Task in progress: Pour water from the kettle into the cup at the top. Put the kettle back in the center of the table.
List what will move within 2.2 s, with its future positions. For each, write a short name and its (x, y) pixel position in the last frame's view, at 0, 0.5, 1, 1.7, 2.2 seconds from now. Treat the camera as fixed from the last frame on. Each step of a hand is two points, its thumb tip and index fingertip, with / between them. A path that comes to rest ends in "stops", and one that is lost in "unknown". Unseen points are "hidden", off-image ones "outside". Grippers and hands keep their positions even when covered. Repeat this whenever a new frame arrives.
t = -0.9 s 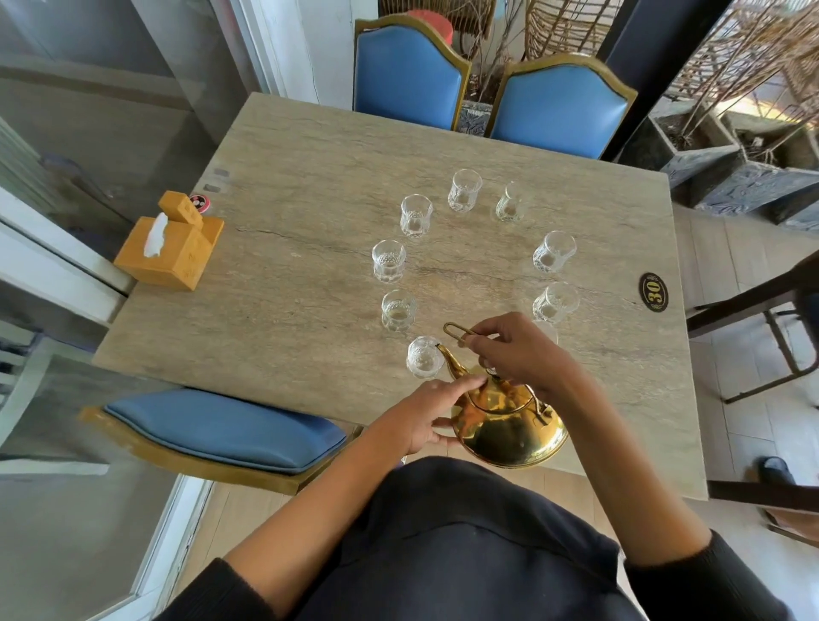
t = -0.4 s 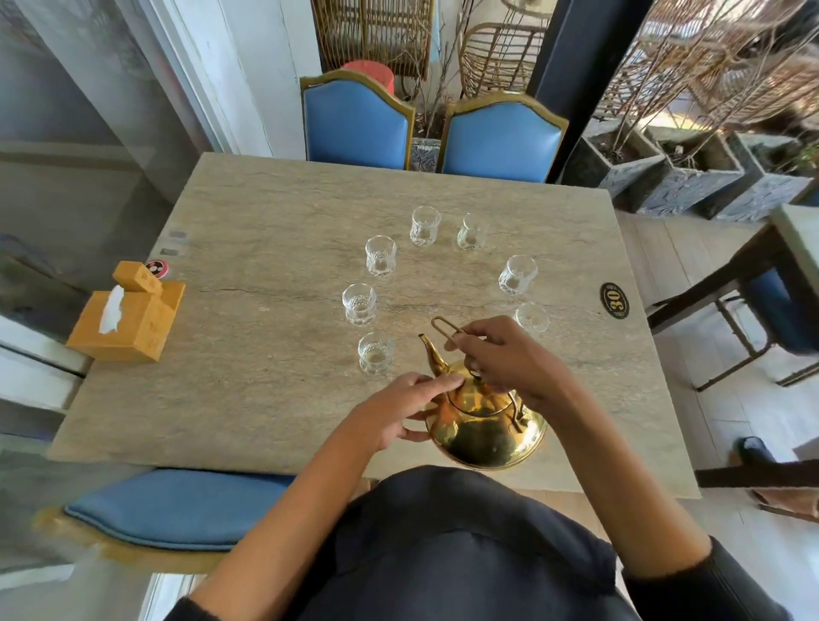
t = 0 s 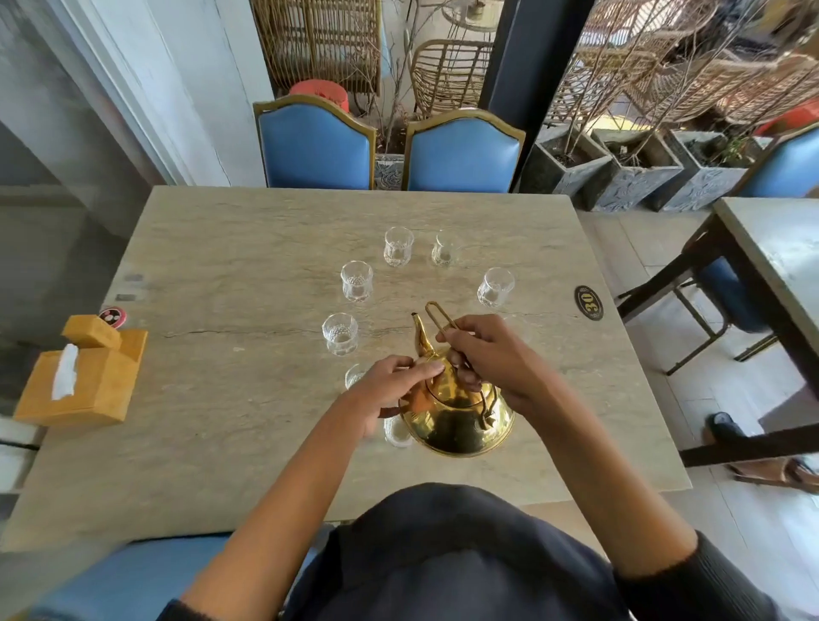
gold metal kettle: (454, 406) (439, 373) (441, 330) (428, 305) (428, 304)
left hand: (442, 364)/(424, 369) (433, 343)/(414, 352) (432, 311)/(421, 324) (419, 301)/(416, 306) (420, 295)/(410, 302)
right hand: (447, 334)/(438, 345) (449, 312)/(438, 319) (448, 291)/(440, 297) (435, 286)/(428, 286) (430, 282)/(424, 289)

